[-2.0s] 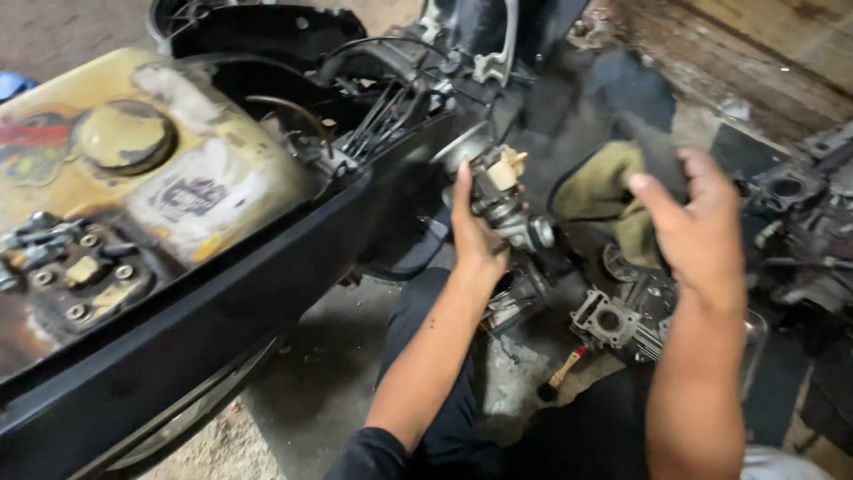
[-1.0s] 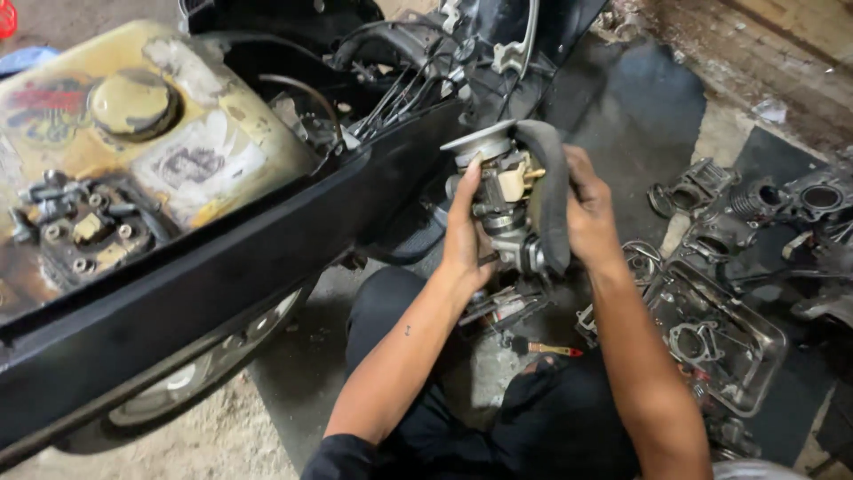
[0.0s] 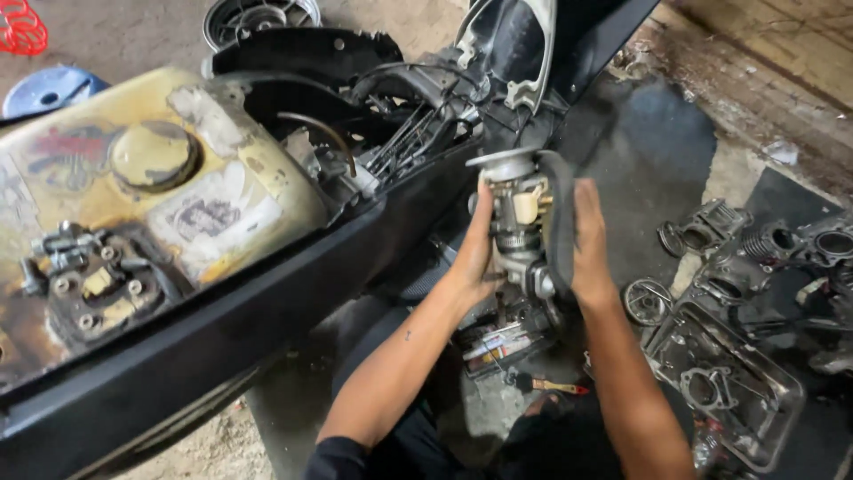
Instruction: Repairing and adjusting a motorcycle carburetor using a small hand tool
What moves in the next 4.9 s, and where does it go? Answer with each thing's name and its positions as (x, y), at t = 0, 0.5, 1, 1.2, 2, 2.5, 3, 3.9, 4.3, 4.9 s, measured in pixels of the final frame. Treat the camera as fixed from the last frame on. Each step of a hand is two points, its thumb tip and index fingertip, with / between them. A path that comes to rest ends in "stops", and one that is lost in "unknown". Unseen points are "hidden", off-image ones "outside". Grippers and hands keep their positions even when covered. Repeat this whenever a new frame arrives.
metal carburetor with flared intake: (517, 217) (509, 219) (500, 216) (512, 209) (521, 182) (516, 190) (522, 190) (521, 185) (510, 178) (509, 174)
gray and olive cloth: (558, 220) (552, 217) (541, 224) (556, 219) (560, 192) (555, 199) (574, 209) (551, 207) (523, 203) (522, 202)
left hand: (483, 182)/(535, 202) (489, 188)/(521, 207) (476, 185)/(509, 204) (494, 185)/(520, 206) (506, 146)/(536, 175) (502, 157)/(529, 182) (511, 161)/(529, 186) (538, 187)/(525, 179) (518, 173)/(521, 182) (517, 175)/(513, 178)
right hand: (540, 214)/(556, 191) (540, 174)/(531, 179) (524, 213)/(535, 174) (538, 197)/(546, 172) (551, 159)/(556, 154) (538, 187)/(554, 160) (546, 183)/(553, 153) (535, 180)/(550, 148) (547, 187)/(555, 158) (546, 185)/(555, 157)

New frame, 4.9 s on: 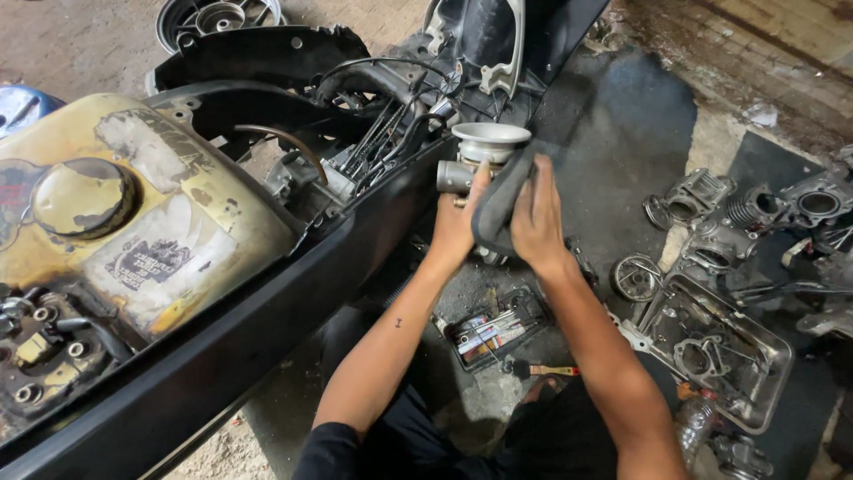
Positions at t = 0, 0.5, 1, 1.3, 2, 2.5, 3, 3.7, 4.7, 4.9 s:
metal carburetor with flared intake: (485, 176) (502, 184) (497, 186) (502, 186) (490, 181) (504, 188) (506, 194) (499, 196) (496, 204) (493, 202)
gray and olive cloth: (501, 203) (542, 210) (527, 213) (541, 213) (531, 230) (528, 245) (534, 246) (530, 226) (531, 224) (549, 222)
left hand: (492, 177)/(490, 179) (521, 195)/(500, 183) (514, 193)/(503, 189) (523, 206)/(496, 188) (498, 181)/(484, 174) (517, 206)/(490, 189) (512, 210)/(493, 194) (504, 195)/(497, 187) (484, 176)/(497, 198) (463, 163)/(508, 200)
right hand: (524, 184)/(531, 154) (512, 178)/(516, 155) (504, 183)/(521, 149) (508, 183)/(527, 161) (514, 189)/(519, 183) (535, 222)/(531, 221) (537, 197)/(522, 204) (552, 201)/(531, 220) (548, 191)/(535, 208) (585, 187)/(554, 200)

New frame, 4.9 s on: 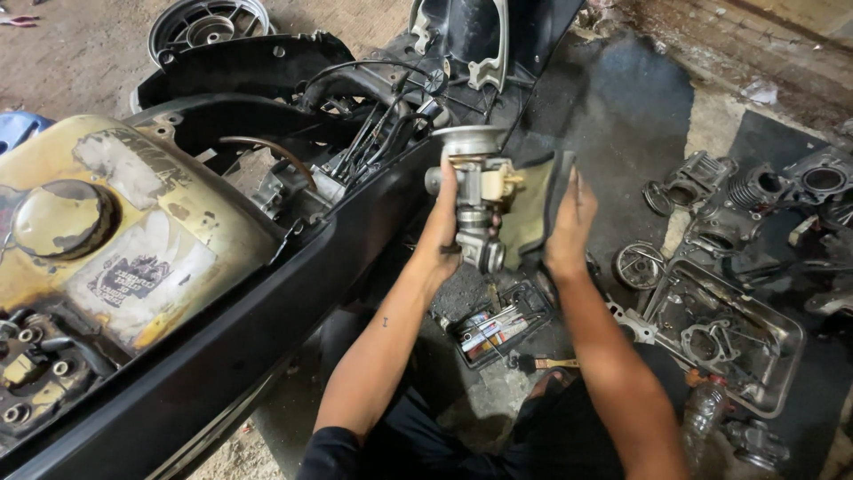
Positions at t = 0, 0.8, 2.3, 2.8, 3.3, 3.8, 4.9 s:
metal carburetor with flared intake: (476, 193) (475, 191) (496, 183) (526, 212) (529, 222) (517, 223) (501, 151)
gray and olive cloth: (536, 211) (527, 215) (516, 232) (518, 253) (528, 265) (630, 206) (531, 233)
left hand: (443, 155)/(492, 191) (437, 161)/(489, 188) (523, 212)/(477, 176) (540, 246)/(503, 191) (520, 251)/(505, 199) (528, 257)/(490, 199) (505, 196)/(493, 186)
right hand: (569, 172)/(539, 187) (531, 198)/(523, 199) (527, 197)/(528, 163) (549, 188)/(543, 165) (587, 162)/(568, 149) (689, 169)/(665, 152) (565, 219)/(542, 186)

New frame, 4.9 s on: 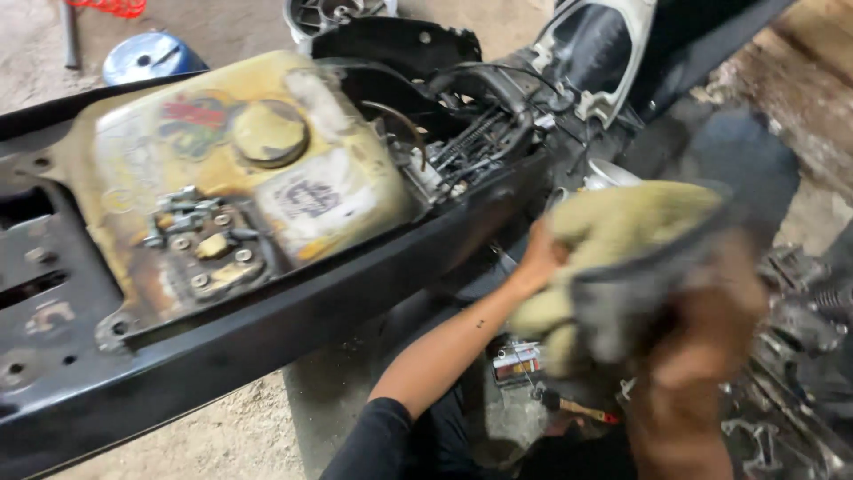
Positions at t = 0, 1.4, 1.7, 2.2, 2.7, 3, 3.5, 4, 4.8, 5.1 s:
metal carburetor with flared intake: (606, 177) (572, 212) (580, 242) (588, 244) (590, 244) (593, 245) (583, 233) (579, 227) (588, 236) (589, 235)
gray and olive cloth: (626, 264) (298, 201) stops
gray carburetor float bowl: (582, 325) (582, 325) hidden hidden hidden hidden (619, 280) (719, 244) (684, 254) (694, 261)
left hand: (600, 223)/(586, 210) (552, 193)/(582, 232) (561, 209)/(601, 240) (572, 210)/(608, 246) (576, 210)/(606, 246) (581, 211)/(608, 246) (569, 199)/(598, 238) (564, 197)/(592, 232) (580, 201)/(600, 237) (580, 206)/(598, 243)
right hand: (698, 257)/(673, 219) (729, 216)/(729, 203) (594, 284)/(590, 283) (549, 336)/(581, 326) (563, 332)/(589, 329) (563, 330)/(585, 329) (592, 281)/(633, 272) (643, 247)/(739, 225) (678, 271)/(670, 246) (647, 277)/(705, 238)

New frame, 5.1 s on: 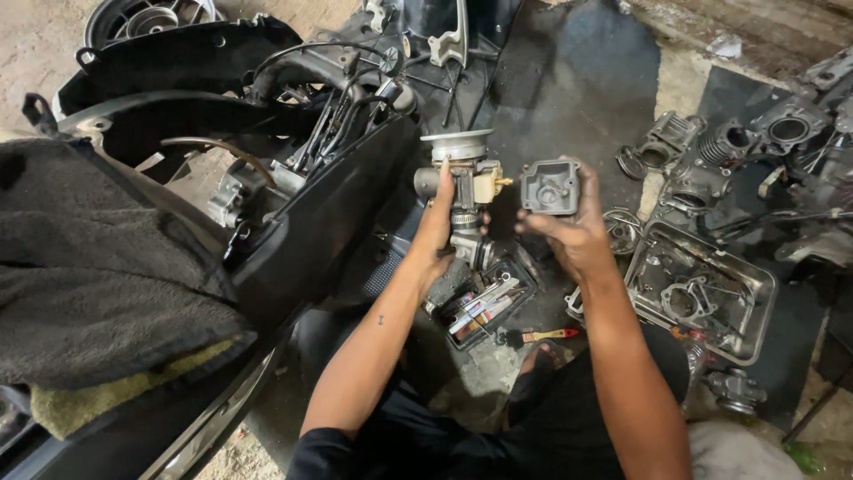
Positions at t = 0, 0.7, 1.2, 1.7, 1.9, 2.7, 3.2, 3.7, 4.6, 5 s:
gray carburetor float bowl: (550, 188) (539, 187) (544, 187) (545, 190) (539, 200) (541, 182) (526, 186) (520, 192) (515, 201) (517, 206)
left hand: (442, 169)/(478, 197) (444, 170)/(479, 198) (447, 173)/(481, 202) (446, 172)/(481, 204) (448, 169)/(482, 201) (446, 169)/(473, 198) (450, 175)/(473, 197) (459, 181)/(469, 189) (475, 184)/(468, 175) (486, 200)/(463, 168)
right hand: (534, 212)/(572, 156) (537, 218)/(559, 158) (537, 221)/(568, 155) (596, 180)/(568, 157) (574, 182)/(556, 170) (586, 172)/(544, 173) (524, 198)/(539, 155) (517, 206)/(528, 162) (512, 219)/(526, 171) (515, 224)/(527, 175)

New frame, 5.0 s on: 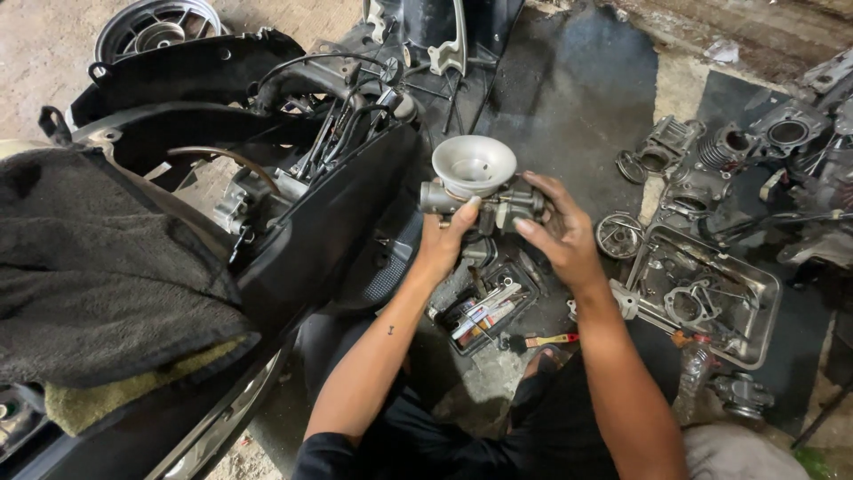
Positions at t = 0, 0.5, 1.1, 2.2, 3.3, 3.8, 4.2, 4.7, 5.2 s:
metal carburetor with flared intake: (473, 200) (476, 201) (471, 203) (473, 202) (478, 204) (478, 205) (478, 204) (479, 204) (489, 209)
left hand: (485, 202)/(463, 171) (485, 205)/(467, 176) (484, 202)/(467, 177) (472, 203)/(470, 188) (473, 209)/(471, 195) (475, 200)/(483, 196) (480, 199)/(478, 198) (461, 188)/(467, 177) (481, 205)/(479, 197)
right hand: (515, 226)/(526, 177) (508, 232)/(519, 180) (512, 231)/(521, 182) (511, 225)/(517, 180) (508, 219)/(511, 186) (511, 220)/(513, 186) (510, 221)/(513, 188) (523, 205)/(523, 173) (528, 208)/(515, 178)

